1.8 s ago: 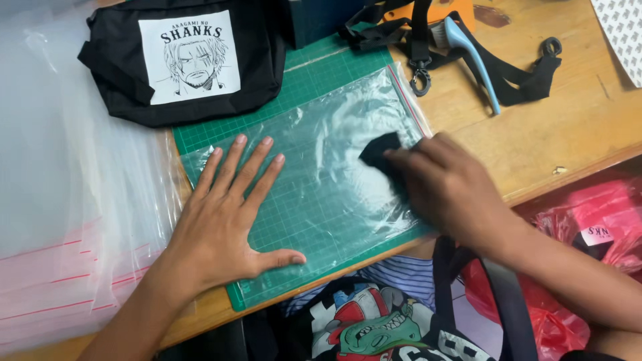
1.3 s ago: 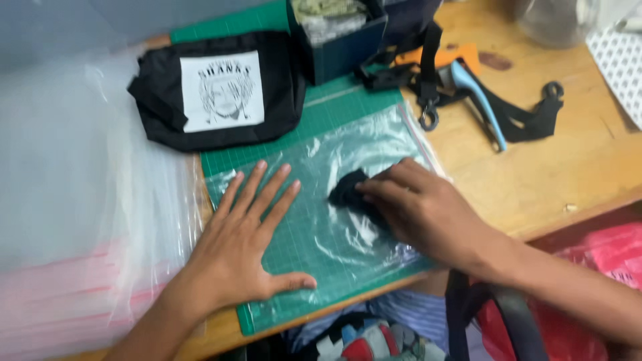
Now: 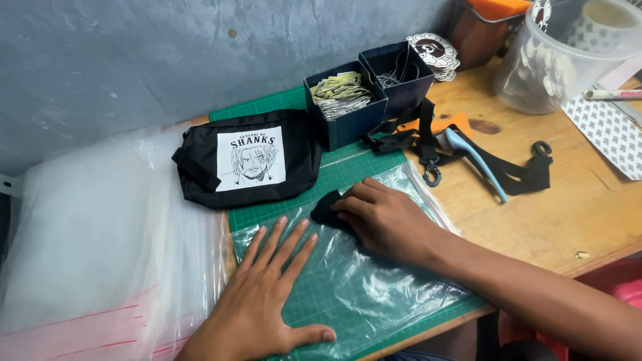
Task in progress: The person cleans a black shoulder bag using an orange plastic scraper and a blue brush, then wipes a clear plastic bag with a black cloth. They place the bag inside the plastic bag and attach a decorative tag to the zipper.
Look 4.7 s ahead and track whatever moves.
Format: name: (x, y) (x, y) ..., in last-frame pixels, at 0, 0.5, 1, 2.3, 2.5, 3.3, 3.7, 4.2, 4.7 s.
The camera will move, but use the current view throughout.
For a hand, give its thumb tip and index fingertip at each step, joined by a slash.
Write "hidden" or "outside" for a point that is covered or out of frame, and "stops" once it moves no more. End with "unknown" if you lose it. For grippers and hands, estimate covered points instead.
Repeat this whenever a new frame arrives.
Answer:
black wiping cloth: (329, 210) (329, 214) (377, 172) (345, 206) (342, 214) (354, 194) (391, 173) (385, 183) (392, 221)
left hand: (337, 338)/(316, 232) (333, 342)/(316, 236) (329, 337)/(317, 235) (331, 338)/(313, 236) (331, 339)/(313, 236) (330, 341)/(312, 237) (335, 340)/(308, 239) stops
right hand: (342, 214)/(333, 207) (341, 217)/(334, 212) (385, 175)/(380, 162) (360, 212)/(352, 200) (357, 217)/(349, 207) (367, 197)/(365, 189) (404, 175)/(401, 164) (399, 184)/(405, 179) (403, 225)/(402, 221)

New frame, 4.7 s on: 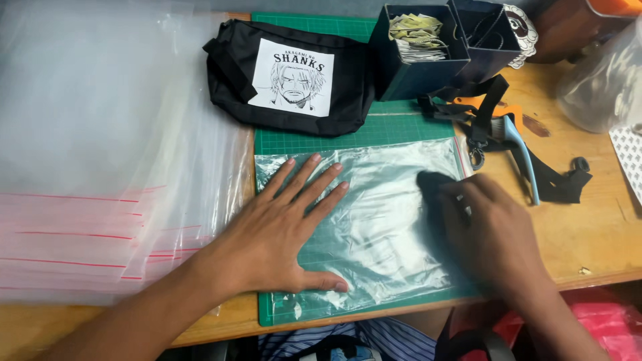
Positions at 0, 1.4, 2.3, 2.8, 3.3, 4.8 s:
black wiping cloth: (433, 190) (485, 145) (502, 154) stops
black shoulder bag with Shanks print: (292, 78) (292, 78) (307, 59) (398, 203) (375, 233) (359, 233)
left hand: (346, 293)/(349, 183) (346, 290)/(347, 182) (301, 164)/(247, 98) (326, 235)/(336, 206) (357, 283)/(339, 236) (286, 216)/(277, 194)
right hand: (445, 196)/(443, 193) (491, 144)/(498, 137) (384, 92)/(380, 81) (517, 238)/(503, 227) (486, 281)/(476, 247) (489, 261)/(488, 240)

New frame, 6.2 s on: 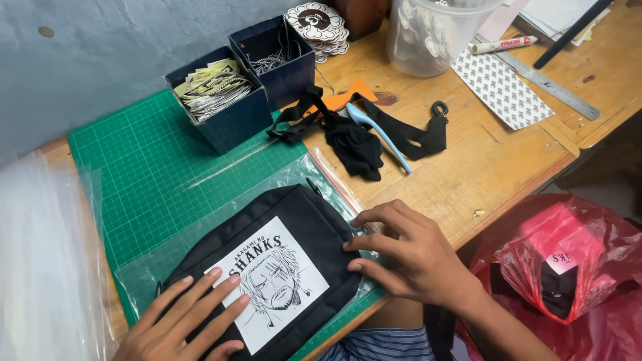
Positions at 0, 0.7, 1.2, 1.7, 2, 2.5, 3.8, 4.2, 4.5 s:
black shoulder bag with Shanks print: (266, 279) (301, 268) stops
skull-and-crossbones hang tag: (314, 20) (314, 20) (314, 20) (314, 20) (314, 20) (314, 13) outside (195, 2) outside

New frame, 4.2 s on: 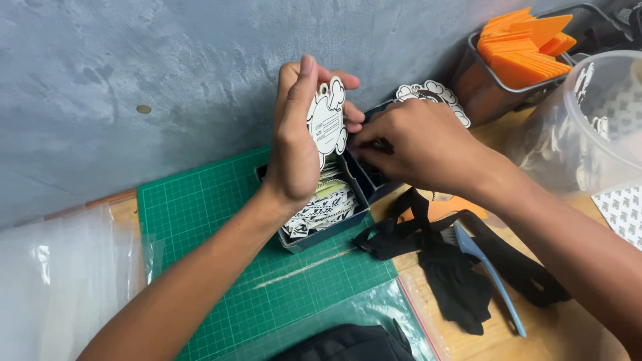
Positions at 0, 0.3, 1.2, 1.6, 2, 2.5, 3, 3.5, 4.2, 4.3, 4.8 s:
skull-and-crossbones hang tag: (326, 118) (329, 115) (329, 305) outside outside outside outside outside outside outside outside
black-and-white twisted string: hidden (379, 125) (353, 339) outside outside outside outside outside outside outside outside
left hand: (308, 65)/(329, 81) (301, 61)/(361, 76) (333, 278)/(342, 265) outside outside outside outside outside outside outside outside
right hand: (362, 151)/(357, 152) (380, 109)/(410, 113) (353, 347)/(332, 304) outside outside outside outside outside outside outside outside

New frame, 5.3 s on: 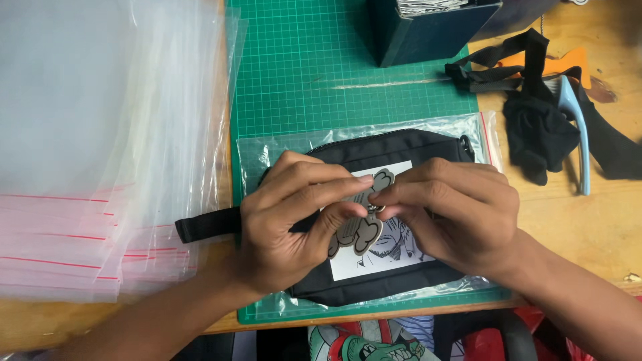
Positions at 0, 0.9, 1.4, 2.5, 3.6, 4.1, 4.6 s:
skull-and-crossbones hang tag: (356, 216) (354, 225) (356, 228) (320, 187) (322, 200) (324, 198) (309, 181)
black-and-white twisted string: (374, 208) (358, 242) (377, 236) (399, 175) (368, 186) (371, 183) (370, 161)
left hand: (365, 205)/(366, 182) (342, 250)/(362, 192) (379, 247)/(388, 187) (339, 203)/(370, 157) (355, 217)/(367, 160) (354, 213)/(366, 155) (352, 187)/(350, 135)
right hand: (382, 202)/(379, 202) (369, 245)/(364, 236) (390, 237)/(383, 233) (441, 154)/(450, 152) (362, 205)/(374, 190) (368, 194)/(389, 196) (378, 190)/(385, 176)

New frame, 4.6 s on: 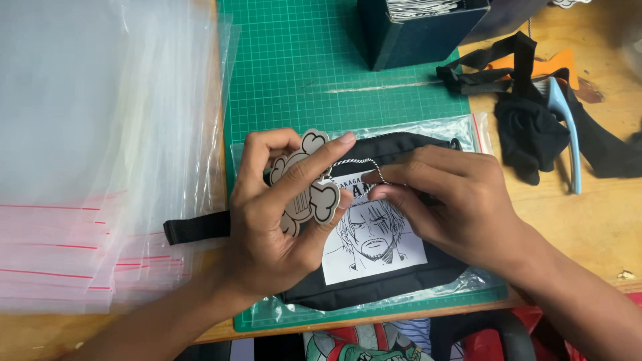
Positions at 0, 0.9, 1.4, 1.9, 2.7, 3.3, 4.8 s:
skull-and-crossbones hang tag: (302, 185) (311, 177) (326, 196) (300, 172) (306, 168) (345, 222) (351, 215)
black-and-white twisted string: (363, 163) (390, 159) (375, 201) (371, 172) (381, 153) (370, 208) (374, 209)
left hand: (345, 190)/(342, 138) (354, 187)/(359, 145) (366, 218)/(375, 170) (345, 178)/(343, 130) (323, 193)/(348, 137) (366, 210)/(377, 191) (364, 212)/(363, 205)
right hand: (372, 192)/(378, 179) (400, 160)/(409, 152) (382, 191)/(386, 194) (391, 185)/(395, 174) (435, 149)/(439, 170) (377, 211)/(391, 214) (369, 213)/(384, 201)

